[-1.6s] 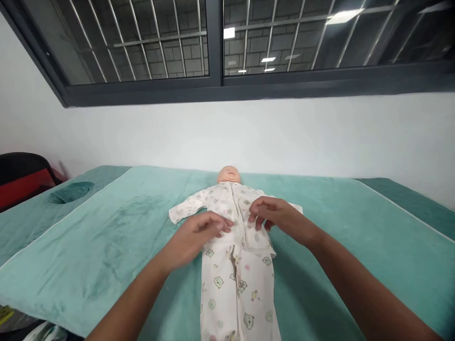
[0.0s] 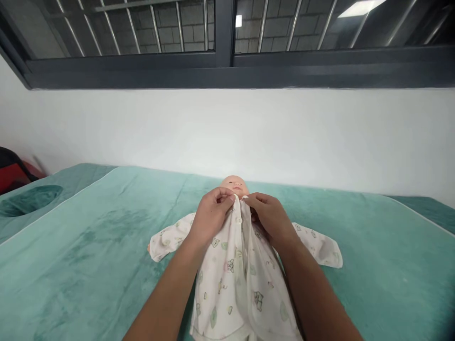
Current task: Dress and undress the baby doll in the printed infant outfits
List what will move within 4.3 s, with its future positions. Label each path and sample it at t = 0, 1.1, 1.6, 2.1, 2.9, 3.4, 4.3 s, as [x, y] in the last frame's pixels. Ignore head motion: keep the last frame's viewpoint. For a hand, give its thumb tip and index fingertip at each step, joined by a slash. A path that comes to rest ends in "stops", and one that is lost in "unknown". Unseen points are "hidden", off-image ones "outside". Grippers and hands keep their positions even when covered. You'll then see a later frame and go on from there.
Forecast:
left hand: [234, 197]/[236, 199] [242, 202]/[237, 203] [237, 204]/[235, 199] [235, 206]/[237, 201] [235, 208]/[243, 205] [237, 205]/[245, 203] [233, 223]/[236, 226]
right hand: [246, 200]/[246, 210] [239, 212]/[237, 209] [244, 207]/[242, 205] [243, 204]/[240, 208] [245, 208]/[242, 203] [245, 205]/[244, 203] [241, 225]/[244, 234]

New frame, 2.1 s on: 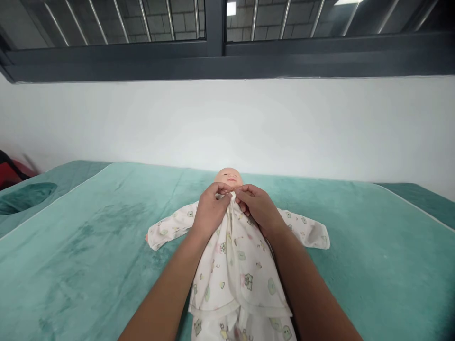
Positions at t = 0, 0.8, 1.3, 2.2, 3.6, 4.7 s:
left hand: [229, 194]/[232, 190] [230, 196]/[238, 193] [231, 193]/[239, 191] [228, 210]/[231, 212] [234, 208]/[233, 218] [223, 208]/[237, 204]
right hand: [237, 192]/[235, 196] [240, 195]/[237, 192] [240, 193]/[239, 191] [235, 210]/[238, 219] [231, 217]/[233, 213] [241, 199]/[231, 200]

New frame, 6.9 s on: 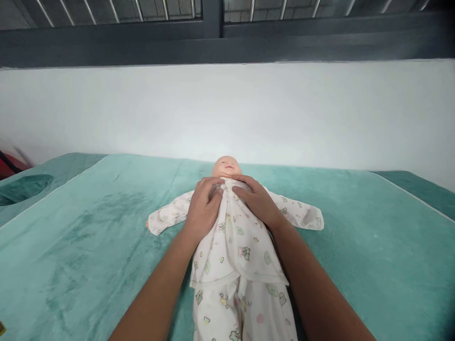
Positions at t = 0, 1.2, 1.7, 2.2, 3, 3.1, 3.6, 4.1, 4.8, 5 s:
left hand: [219, 189]/[226, 182] [238, 213]/[233, 220] [238, 217]/[235, 223] [240, 216]/[234, 223] [243, 215]/[231, 227] [242, 215]/[230, 227] [243, 216]/[231, 227] [242, 220]/[230, 229] [238, 218]/[232, 228] [237, 218]/[231, 228]
right hand: [236, 188]/[231, 178] [243, 210]/[247, 227] [240, 222]/[246, 232] [242, 218]/[249, 227] [244, 213]/[249, 227] [246, 209]/[253, 228] [242, 223]/[244, 219] [238, 229]/[245, 220] [241, 221]/[243, 221] [241, 221]/[243, 222]

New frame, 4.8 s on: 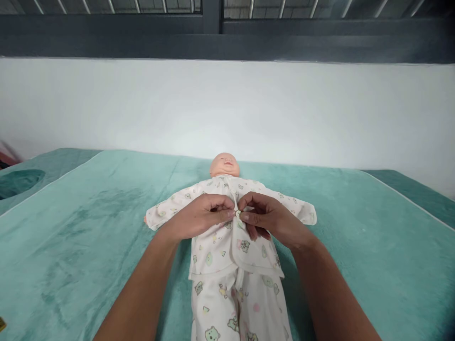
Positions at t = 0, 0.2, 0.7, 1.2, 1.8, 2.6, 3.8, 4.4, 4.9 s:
left hand: [237, 211]/[231, 221] [236, 211]/[230, 222] [237, 211]/[232, 222] [237, 211]/[230, 222] [237, 211]/[230, 222] [238, 213]/[230, 222] [220, 191]/[224, 195] [217, 191]/[229, 187] [217, 192]/[232, 182]
right hand: [240, 214]/[241, 215] [239, 214]/[241, 215] [238, 219]/[242, 215] [241, 209]/[240, 217] [240, 211]/[240, 218] [239, 211]/[239, 217] [257, 190]/[250, 186] [240, 199]/[232, 183] [244, 189]/[238, 181]

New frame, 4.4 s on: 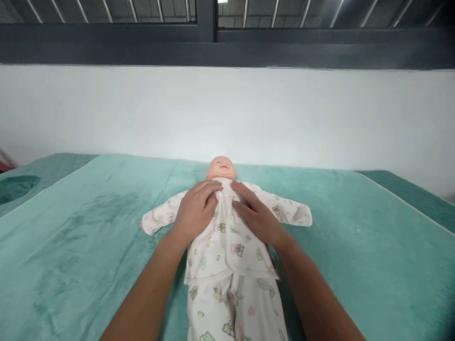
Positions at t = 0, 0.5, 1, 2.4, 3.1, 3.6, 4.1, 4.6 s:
white printed baby shirt: [228, 226] [230, 225] [228, 219] [228, 217] [227, 218] stops
left hand: [212, 194]/[225, 190] [213, 196]/[228, 185] [181, 212]/[180, 196] [148, 218]/[152, 211] [148, 219]/[153, 212] [146, 218]/[151, 212] [153, 245]/[156, 233] outside
right hand: [235, 202]/[228, 187] [240, 192]/[234, 184] [267, 197]/[262, 197] [309, 198]/[308, 195] [327, 207]/[328, 196] [318, 206]/[316, 195] [289, 246]/[283, 227] outside

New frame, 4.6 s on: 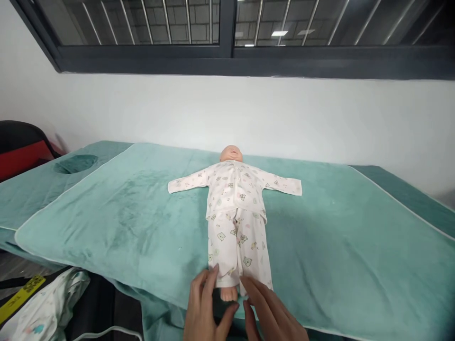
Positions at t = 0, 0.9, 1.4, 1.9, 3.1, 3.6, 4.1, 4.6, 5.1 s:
left hand: [219, 296]/[214, 268] [206, 296]/[214, 274] unknown
right hand: [247, 307]/[235, 277] [227, 302]/[223, 303] unknown

